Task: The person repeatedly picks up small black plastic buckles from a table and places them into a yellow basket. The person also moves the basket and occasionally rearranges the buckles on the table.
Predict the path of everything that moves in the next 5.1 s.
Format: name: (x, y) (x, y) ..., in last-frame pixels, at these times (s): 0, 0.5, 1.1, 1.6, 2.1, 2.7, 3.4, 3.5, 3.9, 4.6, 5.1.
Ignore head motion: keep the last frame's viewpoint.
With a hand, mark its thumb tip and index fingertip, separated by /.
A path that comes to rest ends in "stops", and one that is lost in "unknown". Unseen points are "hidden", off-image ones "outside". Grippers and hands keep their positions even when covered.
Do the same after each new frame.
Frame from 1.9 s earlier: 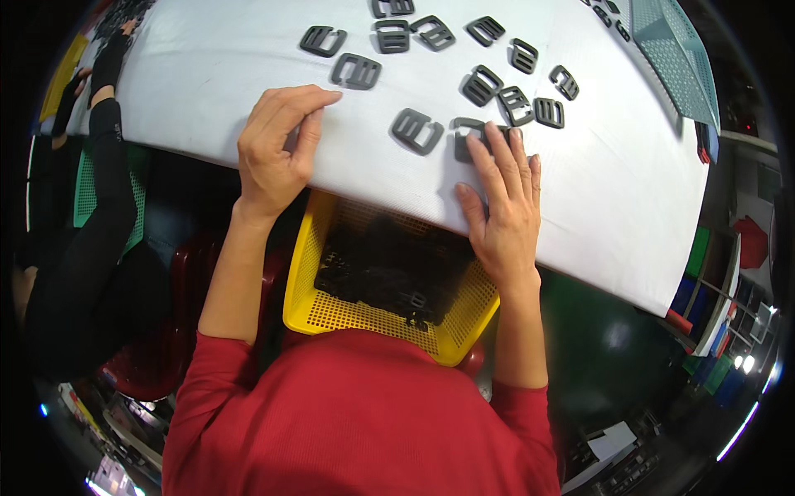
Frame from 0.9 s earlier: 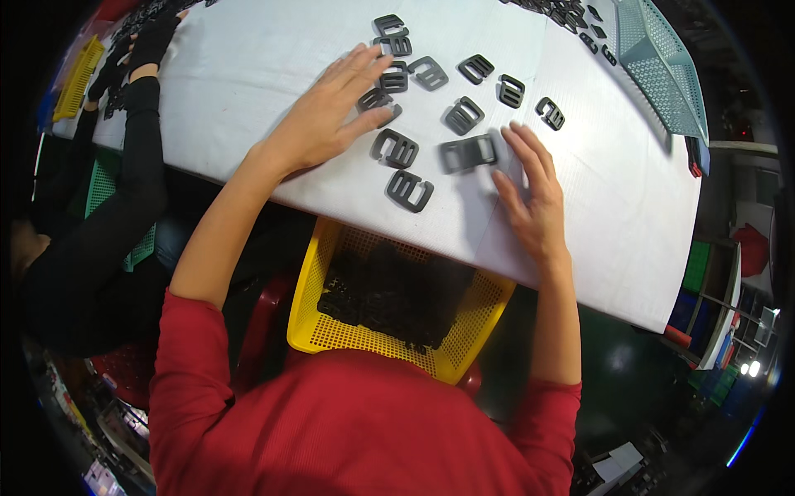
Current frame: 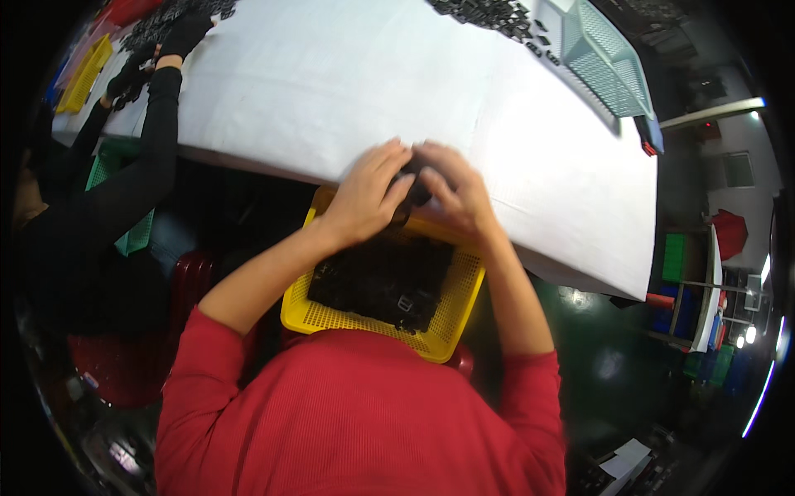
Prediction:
black plastic buckle: hidden hidden hidden hidden hidden (433, 132) (396, 116) (392, 118) stops
left hand: (405, 181)/(407, 153) (395, 49)/(395, 36) (459, 34)/(455, 23) (392, 124)/(410, 112) (424, 189)/(444, 171) (422, 147)/(437, 131) (389, 114)/(395, 108) (383, 112)/(387, 108) (379, 114)/(389, 104) (484, 121)/(491, 112) (425, 68)/(428, 56)
right hand: (423, 176)/(420, 149) (519, 81)/(529, 64) (483, 22)/(479, 21) (492, 132)/(493, 118) (491, 181)/(500, 164) (475, 120)/(473, 112) (484, 176)/(489, 156) (480, 175)/(484, 155) (484, 155)/(477, 143) (530, 140)/(534, 124) (527, 127)/(527, 118)

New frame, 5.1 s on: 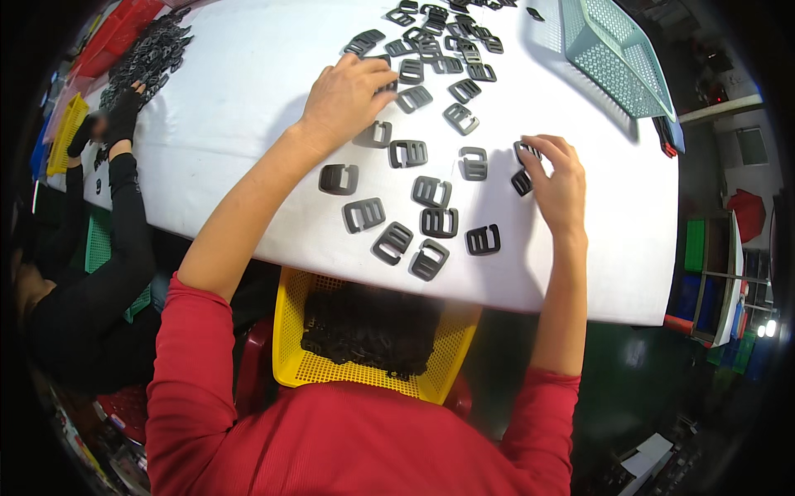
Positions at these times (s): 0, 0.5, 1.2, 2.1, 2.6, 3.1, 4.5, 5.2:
black plastic buckle: (482, 239) (482, 239) (482, 239) (482, 239) (482, 239) (482, 239) (482, 239) (453, 256)
black plastic buckle: hidden hidden (372, 48) (346, 69) (354, 58) (346, 46) hidden hidden
left hand: (390, 92)/(394, 75) (365, 80)/(366, 70) (366, 52)/(355, 31) (335, 58)/(343, 56) (350, 60)/(355, 44) (347, 45)/(351, 33) (343, 94)/(354, 79) (356, 232)/(375, 208)
right hand: (524, 153)/(524, 141) (418, 71)/(415, 64) (386, 39)/(379, 35) (366, 85)/(368, 57) (367, 74)/(379, 68) (370, 58)/(382, 63) (542, 154)/(538, 125) (444, 250)/(461, 214)

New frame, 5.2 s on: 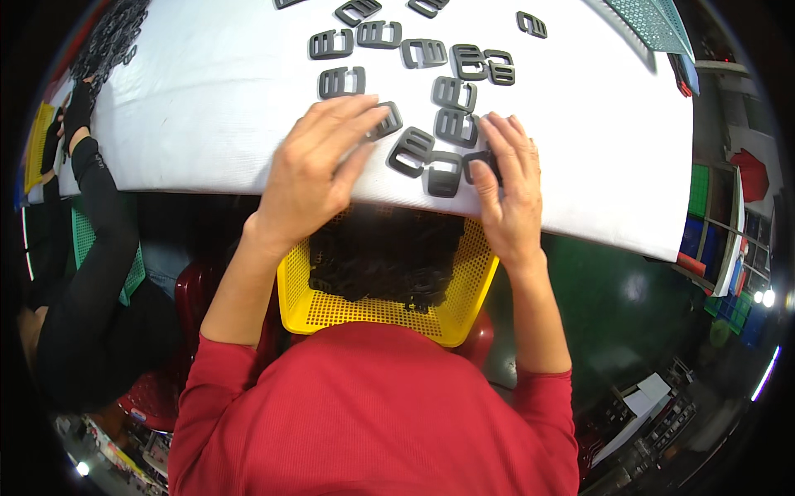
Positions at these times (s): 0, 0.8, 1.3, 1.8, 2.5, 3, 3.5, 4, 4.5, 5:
black plastic buckle: (410, 151) (407, 183) hidden hidden hidden hidden hidden hidden hidden hidden
black plastic buckle: (380, 122) (389, 135) hidden hidden hidden hidden hidden hidden hidden hidden
black plastic buckle: (479, 167) (463, 181) hidden hidden hidden hidden hidden hidden hidden hidden
black plastic buckle: (453, 93) (453, 93) (453, 93) (453, 93) (447, 148) hidden hidden hidden hidden hidden
left hand: (362, 146)/(384, 115) (377, 173)/(403, 155) (400, 210)/(415, 179) (335, 72)/(348, 34) (362, 87)/(377, 42) (336, 148)/(364, 124) outside outside (398, 82)/(410, 49) (381, 104)/(401, 75)
right hand: (468, 161)/(483, 121) (479, 172)/(474, 148) (445, 217)/(436, 192) (518, 44)/(528, 14) (439, 97)/(430, 55) (463, 167)/(445, 152) (464, 3)/outside (456, 5)/outside (431, 110)/(420, 72) (484, 145)/(476, 124)

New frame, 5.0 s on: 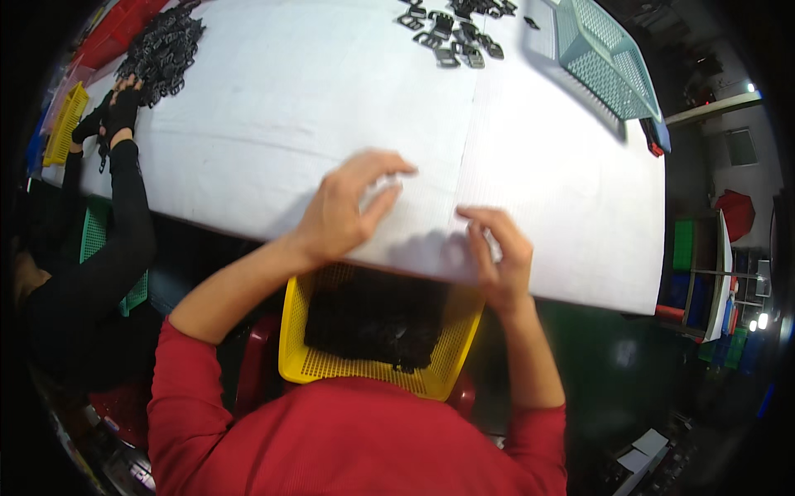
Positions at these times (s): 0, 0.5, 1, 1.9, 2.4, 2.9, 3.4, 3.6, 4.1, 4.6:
black plastic buckle: hidden hidden hidden (494, 216) (494, 216) (492, 217) (489, 219) (494, 210) (474, 217) (474, 217)
black plastic buckle: hidden hidden hidden hidden (383, 173) (370, 193) (350, 192) stops
left hand: (392, 187)/(410, 165) (446, 16)/(441, 6) (408, 126)/(426, 108) (418, 171)/(432, 150) (381, 132)/(389, 110) (364, 180)/(373, 168) (347, 156)/(361, 136) (354, 157)/(370, 138) (455, 133)/(476, 112) (416, 41)/(425, 28)
right hand: (470, 226)/(465, 209) (480, 25)/(479, 23) (464, 134)/(460, 113) (475, 148)/(474, 131) (464, 122)/(463, 106) (418, 144)/(414, 131) (468, 228)/(481, 200) (486, 222)/(494, 204) (537, 177)/(554, 157) (455, 70)/(465, 47)

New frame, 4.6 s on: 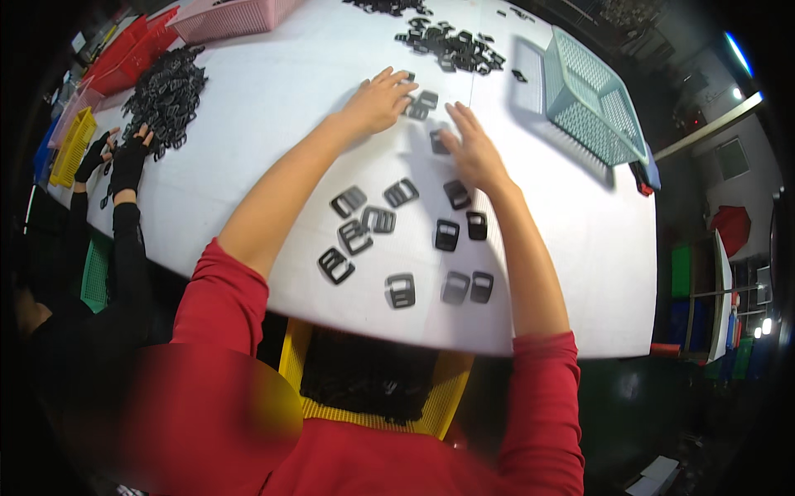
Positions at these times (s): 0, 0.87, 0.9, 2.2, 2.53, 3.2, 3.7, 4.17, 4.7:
yellow plastic basket: (373, 378) (373, 378) (373, 378) (373, 378) (373, 378) (373, 378) (373, 378) (374, 376) (384, 344)
black plastic buckle: (400, 290) (400, 290) (400, 290) (371, 321) hidden hidden hidden hidden hidden
left hand: (408, 103)/(418, 89) (359, 169)/(368, 143) (356, 172)/(367, 147) (346, 138)/(350, 124) (408, 143)/(417, 128) (402, 299)/(418, 286) (283, 349)/(271, 316) (294, 393)/(292, 354) (258, 342)/(278, 282)
right hand: (445, 135)/(455, 109) (444, 169)/(433, 157) (438, 174)/(427, 162) (383, 344)/(375, 313) (381, 361)/(368, 349) (465, 306)/(462, 290) (497, 376)/(523, 353) (447, 421)/(454, 399) (539, 413)/(517, 375)

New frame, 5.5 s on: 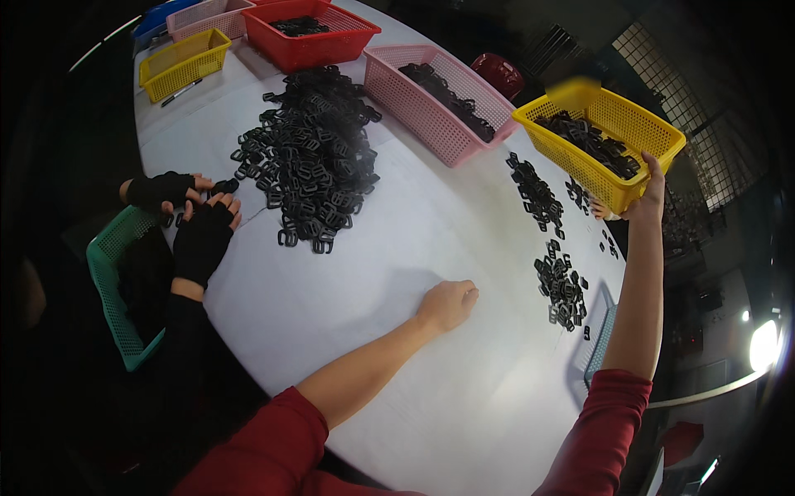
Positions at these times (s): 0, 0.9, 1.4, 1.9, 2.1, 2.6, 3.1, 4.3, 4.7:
yellow plastic basket: (596, 143) (514, 54) (610, 362) (558, 471) (573, 477) (573, 477) (573, 477) (560, 454) (364, 491)
pile of black buckles: (562, 288) (562, 288) (562, 288) (562, 288) (562, 288) (553, 291) (552, 307) (501, 475) (501, 475)
left hand: (474, 292)/(471, 297) (477, 300)/(479, 304) (474, 285)/(475, 288) (459, 270)/(459, 272) (459, 262)/(458, 265) (547, 246)/(544, 234) (561, 285)/(560, 281) (474, 469)/(496, 456) outside/(321, 482)
right hand: (643, 151)/(635, 158) (513, 91)/(537, 49) (647, 440)/(644, 422) (602, 479)/(629, 474) (582, 333)/(596, 324) (593, 298)/(593, 296) (572, 286)/(559, 283) outside outside

